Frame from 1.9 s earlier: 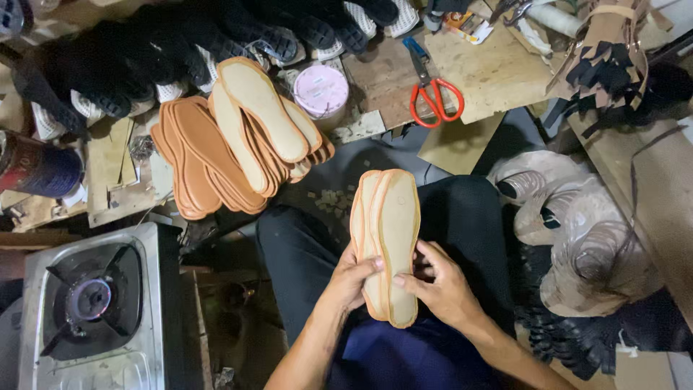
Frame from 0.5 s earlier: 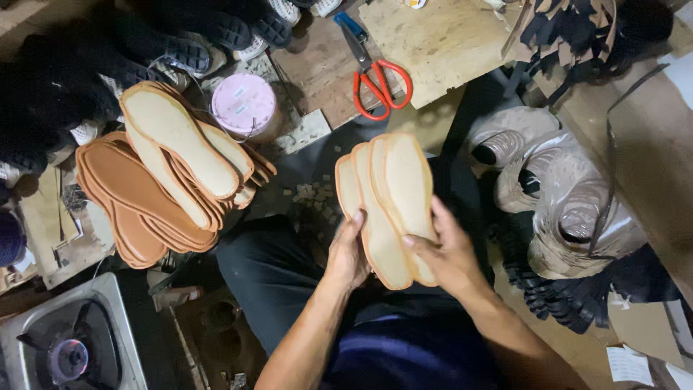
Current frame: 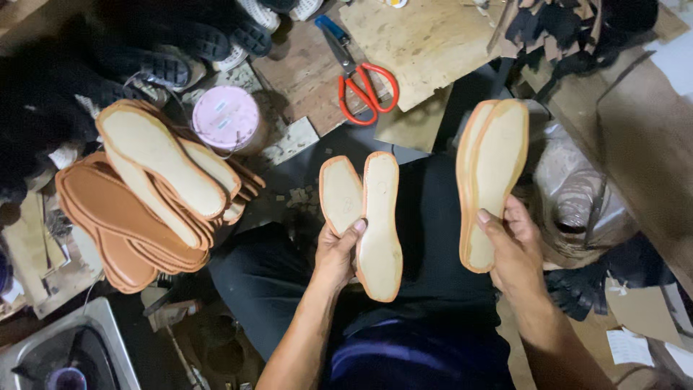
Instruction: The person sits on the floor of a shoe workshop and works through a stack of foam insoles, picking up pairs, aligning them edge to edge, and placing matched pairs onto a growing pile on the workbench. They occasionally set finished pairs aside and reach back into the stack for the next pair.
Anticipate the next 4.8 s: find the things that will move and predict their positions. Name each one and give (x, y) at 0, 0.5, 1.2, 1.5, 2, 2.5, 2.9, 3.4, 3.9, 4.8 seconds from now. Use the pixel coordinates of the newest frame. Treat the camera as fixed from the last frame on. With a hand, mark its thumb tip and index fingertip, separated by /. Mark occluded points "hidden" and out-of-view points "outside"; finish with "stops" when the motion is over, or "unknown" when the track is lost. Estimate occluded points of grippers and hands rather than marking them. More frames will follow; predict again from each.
small stack of beige insoles: (493, 182) (416, 218) (414, 215) (446, 191) (383, 259) (390, 272) (420, 275) (419, 288) (415, 288) outside
beige insole with tan edge: (342, 204) (363, 232) (364, 204) (367, 205) hidden hidden hidden hidden hidden (406, 295)
left hand: (360, 224)/(362, 210) (366, 236)/(387, 236) (332, 197)/(369, 182) (330, 193)/(387, 182) (331, 212)/(338, 177) (338, 210)/(367, 189) (376, 230)/(385, 200) (358, 234)/(394, 217) (360, 247)/(400, 231) (381, 256)/(389, 238)
right hand: (480, 215)/(486, 190) (447, 255)/(446, 240) (431, 249)/(429, 237) (456, 228)/(454, 196) (405, 294)/(401, 252) (411, 293)/(409, 252) (411, 315)/(432, 252) (429, 307)/(446, 258) (412, 328)/(420, 279) (609, 134)/(660, 128)

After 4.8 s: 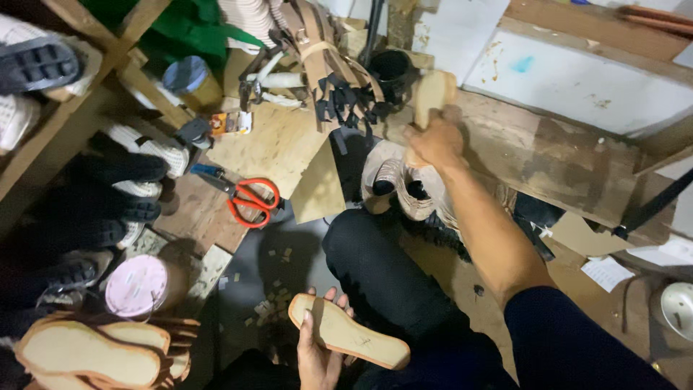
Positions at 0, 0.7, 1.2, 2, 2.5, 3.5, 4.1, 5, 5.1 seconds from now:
small stack of beige insoles: (433, 108) (444, 124) stops
beige insole with tan edge: (349, 330) (338, 337) (342, 341) (437, 202) (528, 147) hidden hidden (535, 149) (535, 149)
pair of beige insoles: (89, 353) (89, 353) (89, 353) (89, 353) (89, 353) (89, 353) (201, 332) (322, 332) (306, 311)
left hand: (304, 309)/(313, 290) (300, 313)/(310, 291) (286, 331)/(307, 306) (305, 321)/(323, 298) (335, 316)/(346, 307) (282, 345)/(285, 324) (245, 389)/(229, 353) (291, 356)/(315, 329) (268, 366)/(294, 326)
right hand: (400, 126)/(428, 105) (459, 193)/(477, 168) (502, 355)/(504, 352) (472, 254)/(470, 234) (491, 196)/(498, 164) (213, 338)/(197, 307) (247, 323)/(228, 303) (331, 290)/(321, 278) (332, 275)/(323, 263)

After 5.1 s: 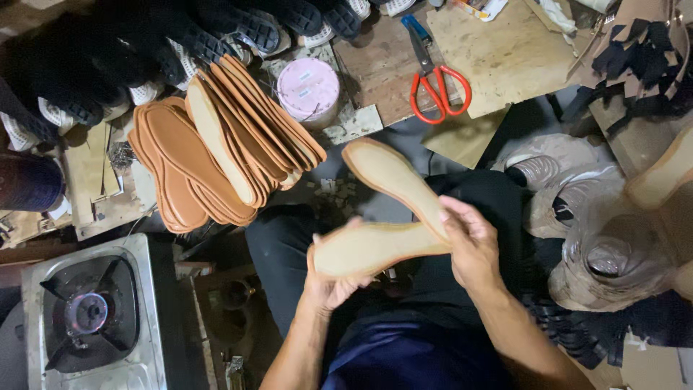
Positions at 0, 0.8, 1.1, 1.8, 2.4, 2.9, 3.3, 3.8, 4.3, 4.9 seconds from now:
pair of beige insoles: (390, 222) (390, 213) (396, 215) (378, 234) outside (671, 177) stops
thick stack of tan insoles: (274, 114) (274, 114) (274, 114) (274, 114) (274, 114) (274, 114) (274, 114) (263, 103) (292, 97) (338, 209)
left hand: (338, 237)/(370, 225) (370, 226)/(369, 214) (383, 232)/(381, 214) (391, 249)/(390, 232) (398, 261)/(390, 238) (397, 260)/(393, 245) (392, 258)/(391, 239) (382, 261)/(383, 241) (368, 233)/(363, 208) (309, 210)/(344, 179)
right hand: (438, 215)/(436, 198) (448, 234)/(449, 212) (451, 242)/(451, 220) (422, 298)/(430, 266) (690, 197)/outside (530, 189)/(552, 169) (334, 176)/(337, 145) (255, 146)/(253, 101) (306, 159)/(304, 104) (369, 260)/(368, 231)

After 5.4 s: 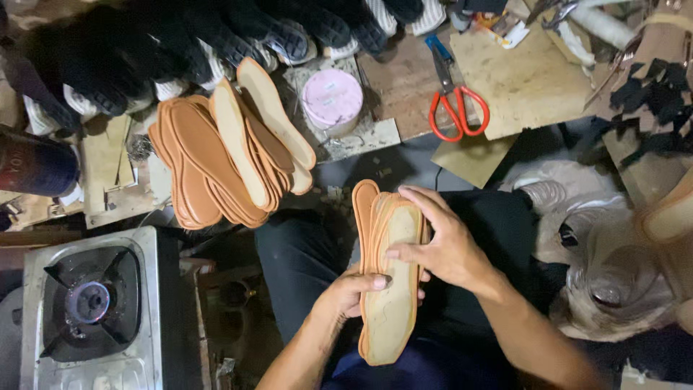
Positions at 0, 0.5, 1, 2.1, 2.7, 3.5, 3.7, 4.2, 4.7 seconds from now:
thick stack of tan insoles: (386, 271) (356, 243) (375, 240) (397, 260) (404, 297) (447, 298) (439, 299) (420, 301) (422, 294)
beige insole with tan edge: (396, 276) (444, 207) (398, 237) (525, 234) (684, 283) outside stops
left hand: (379, 283)/(411, 260) (357, 251)/(379, 221) (388, 253)/(408, 226) (391, 265)/(416, 243) (415, 294)/(427, 277) (450, 313)/(458, 285) (449, 309)/(449, 277) (433, 310)/(438, 285) (427, 309)/(438, 283)
right hand: (393, 252)/(404, 191) (495, 247)/(503, 220) (424, 290)/(432, 262) (516, 295)/(562, 276) (687, 343)/outside (475, 286)/(475, 275) (473, 283)/(467, 273) (454, 328)/(464, 301) (471, 297)/(472, 279)

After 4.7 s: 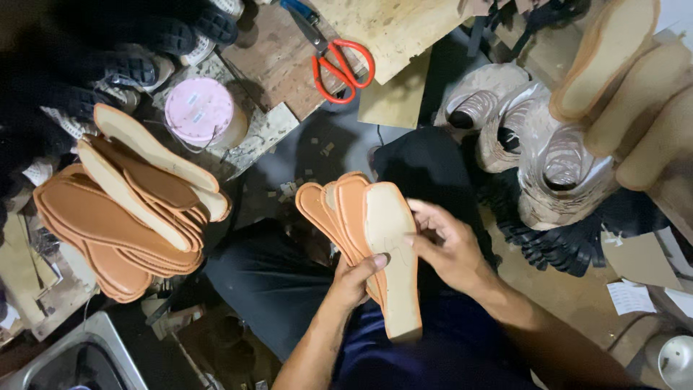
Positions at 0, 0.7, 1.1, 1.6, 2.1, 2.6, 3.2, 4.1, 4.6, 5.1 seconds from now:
thick stack of tan insoles: (370, 249) (375, 245) (375, 244) (371, 253) (356, 246) (356, 223) (347, 212) (338, 206) (325, 196) (322, 193)
left hand: (381, 261)/(386, 231) (388, 262)/(385, 229) (388, 263)/(387, 228) (382, 265)/(379, 229) (364, 242)/(362, 217) (371, 214)/(365, 191) (352, 204)/(355, 182) (343, 202)/(355, 179) (328, 191)/(345, 171) (317, 177)/(339, 161)
right hand: (407, 233)/(405, 215) (416, 211)/(413, 222) (420, 204)/(411, 205) (417, 223)/(405, 212) (404, 220)/(396, 194) (380, 192)/(376, 174) (374, 202)/(383, 151) (369, 195)/(379, 133) (364, 249)/(369, 174) (371, 255)/(385, 183)

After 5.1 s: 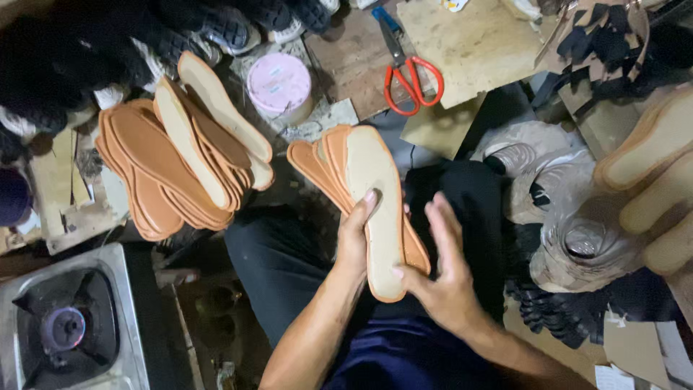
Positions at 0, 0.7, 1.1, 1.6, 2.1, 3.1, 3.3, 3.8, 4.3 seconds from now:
thick stack of tan insoles: (368, 208) (376, 195) (391, 226) (346, 179) (343, 175) (322, 181) (317, 180) (364, 206) (371, 247)
left hand: (369, 192)/(389, 183) (391, 200)/(391, 178) (397, 222)/(410, 204) (364, 202)/(380, 188) (362, 197)/(383, 187) (320, 199)/(368, 190) (317, 204)/(365, 193) (355, 226)/(384, 208) (357, 267)/(398, 265)
right hand: (397, 280)/(432, 217) (383, 261)/(406, 200) (411, 216)/(411, 193) (379, 258)/(381, 218) (371, 270)/(370, 226) (367, 282)/(371, 230) (374, 298)/(376, 239) (386, 279)/(388, 225) (404, 251)/(403, 201)

